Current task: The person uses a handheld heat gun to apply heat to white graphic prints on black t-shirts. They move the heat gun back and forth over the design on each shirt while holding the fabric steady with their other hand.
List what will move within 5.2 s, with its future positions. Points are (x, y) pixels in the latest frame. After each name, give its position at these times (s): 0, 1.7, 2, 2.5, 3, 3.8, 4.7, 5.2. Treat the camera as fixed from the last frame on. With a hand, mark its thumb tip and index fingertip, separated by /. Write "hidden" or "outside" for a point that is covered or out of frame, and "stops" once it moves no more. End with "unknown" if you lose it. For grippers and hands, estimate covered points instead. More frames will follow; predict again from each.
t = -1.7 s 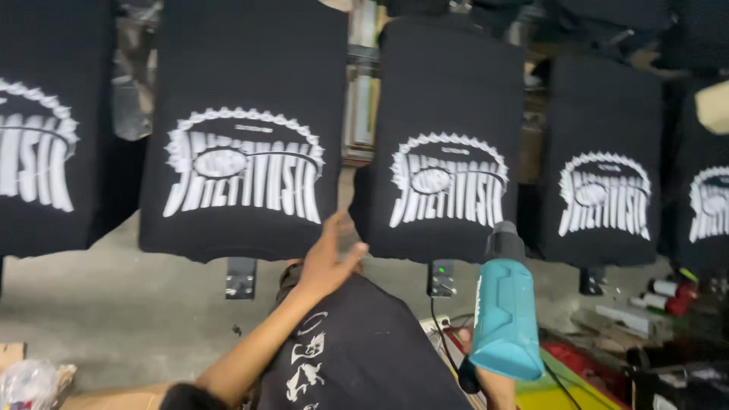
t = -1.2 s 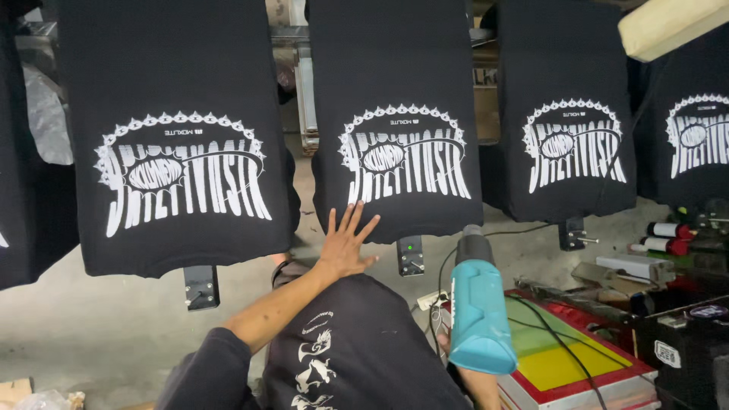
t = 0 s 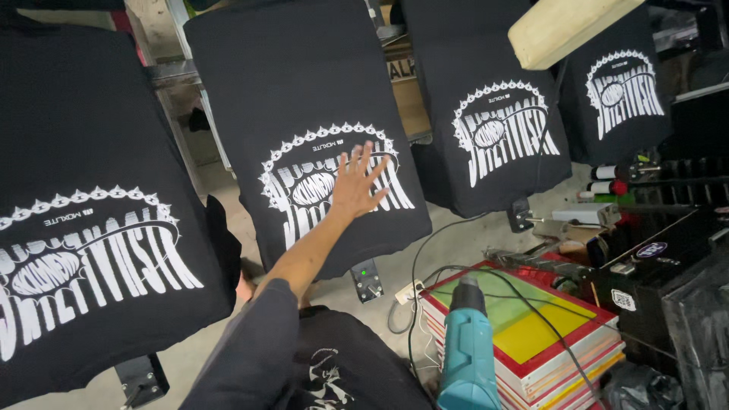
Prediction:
teal Makita heat gun: hidden hidden (440, 313) (382, 273) (243, 315) (109, 313) (91, 304) (56, 299)
left hand: (391, 196)/(389, 163) (348, 210)/(380, 199) (322, 237)/(333, 236) (200, 346)/(218, 363) outside (6, 354)/outside (29, 324)/outside (35, 321)/outside

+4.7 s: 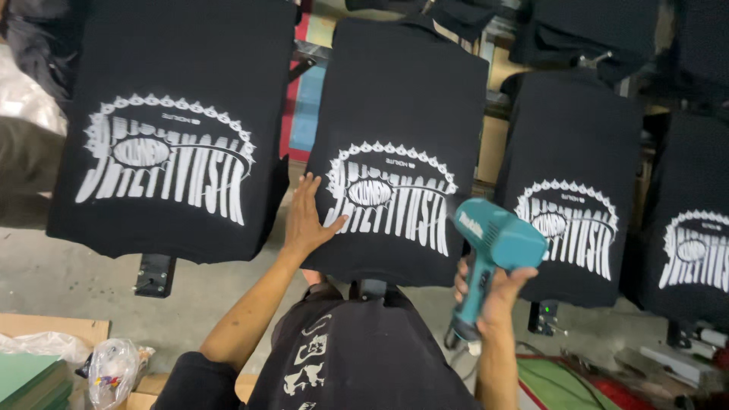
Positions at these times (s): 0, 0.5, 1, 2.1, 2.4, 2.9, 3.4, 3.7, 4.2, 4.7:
teal Makita heat gun: (494, 239) (466, 224) (452, 223) (394, 188) (382, 199) (371, 234) (483, 261) (501, 282) (493, 268) (499, 227)
left hand: (346, 223)/(319, 184) (348, 222)/(320, 183) (346, 220)/(316, 181) (338, 223)/(304, 185) (318, 217)/(299, 192) (318, 239)/(300, 214) (342, 256)/(332, 228) (344, 247)/(333, 220) stops
right hand: (537, 277)/(466, 267) (523, 251)/(445, 257) (502, 258)/(429, 264) (437, 200)/(377, 223) (416, 206)/(371, 236) (404, 243)/(368, 276) (522, 291)/(461, 291) (540, 307)/(480, 306) (532, 289)/(473, 297) (542, 248)/(476, 247)

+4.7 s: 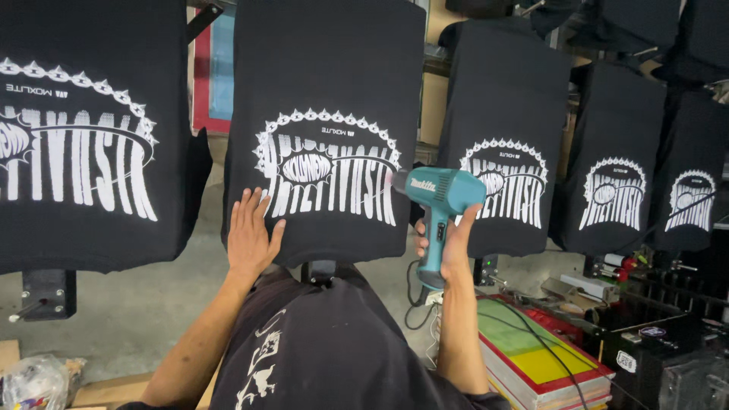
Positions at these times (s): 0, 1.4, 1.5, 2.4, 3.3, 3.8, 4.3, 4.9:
teal Makita heat gun: (442, 196) (439, 179) (444, 179) (439, 165) (441, 249) (437, 246) (434, 228) (433, 211)
left hand: (287, 228)/(269, 203) (256, 224)/(265, 220) (251, 222)/(257, 235) (290, 224)/(262, 200) (288, 220)/(265, 199) stops
right hand: (483, 215)/(421, 218) (489, 200)/(415, 199) (490, 201)/(418, 197) (475, 182)/(424, 196) (480, 269)/(424, 274) (478, 263)/(420, 270) (474, 244)/(421, 260) (473, 226)/(420, 243)

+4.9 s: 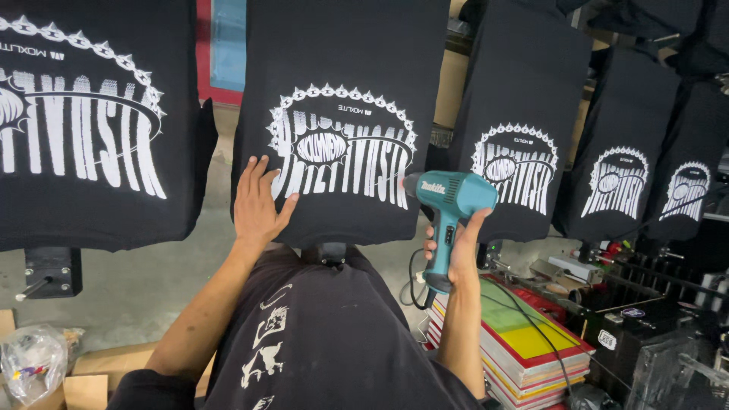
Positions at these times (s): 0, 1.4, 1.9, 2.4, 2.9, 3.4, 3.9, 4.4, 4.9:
teal Makita heat gun: (452, 198) (464, 146) (463, 156) (461, 172) (455, 181) (461, 160) (455, 154) (450, 184) (448, 199)
right hand: (493, 216)/(436, 230) (507, 162)/(443, 170) (509, 170)/(444, 185) (506, 186)/(444, 202) (500, 194)/(437, 212) (506, 173)/(445, 190) (497, 167)/(439, 185) (491, 195)/(432, 208) (490, 212)/(431, 228)

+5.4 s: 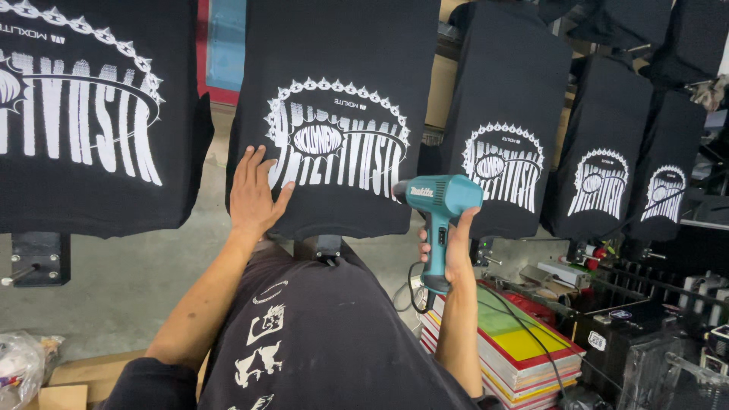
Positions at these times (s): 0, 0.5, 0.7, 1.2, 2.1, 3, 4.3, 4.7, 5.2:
teal Makita heat gun: (441, 202) (438, 209) (436, 194) (449, 149) (448, 150) (452, 131) (439, 170) (443, 145) (437, 135)
right hand: (482, 212)/(426, 229) (479, 220)/(424, 238) (478, 206)/(422, 223) (491, 160)/(433, 175) (489, 160)/(433, 179) (488, 144)/(435, 161) (483, 176)/(427, 198) (480, 159)/(427, 176) (476, 147)/(422, 168)

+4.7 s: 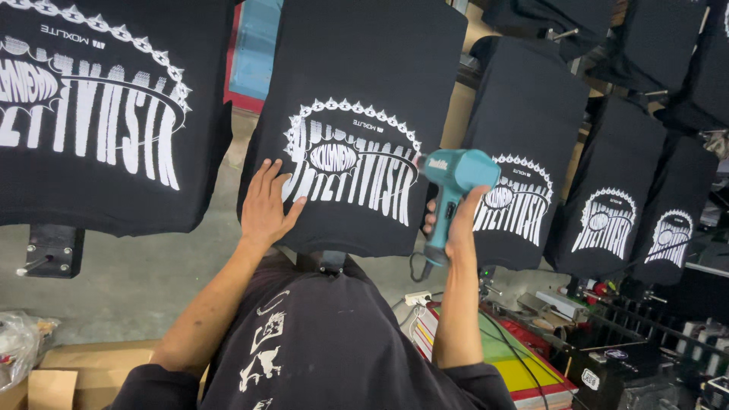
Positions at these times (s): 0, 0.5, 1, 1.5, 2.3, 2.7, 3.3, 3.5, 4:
teal Makita heat gun: (457, 175) (452, 166) (447, 187) (441, 201) (436, 224) (434, 230) (440, 207) (441, 194) (449, 164)
right hand: (492, 194)/(438, 203) (490, 182)/(434, 196) (488, 199)/(433, 213) (479, 216)/(427, 229) (472, 239)/(419, 252) (470, 244)/(421, 259) (478, 222)/(424, 235) (481, 210)/(427, 223) (488, 181)/(434, 194)

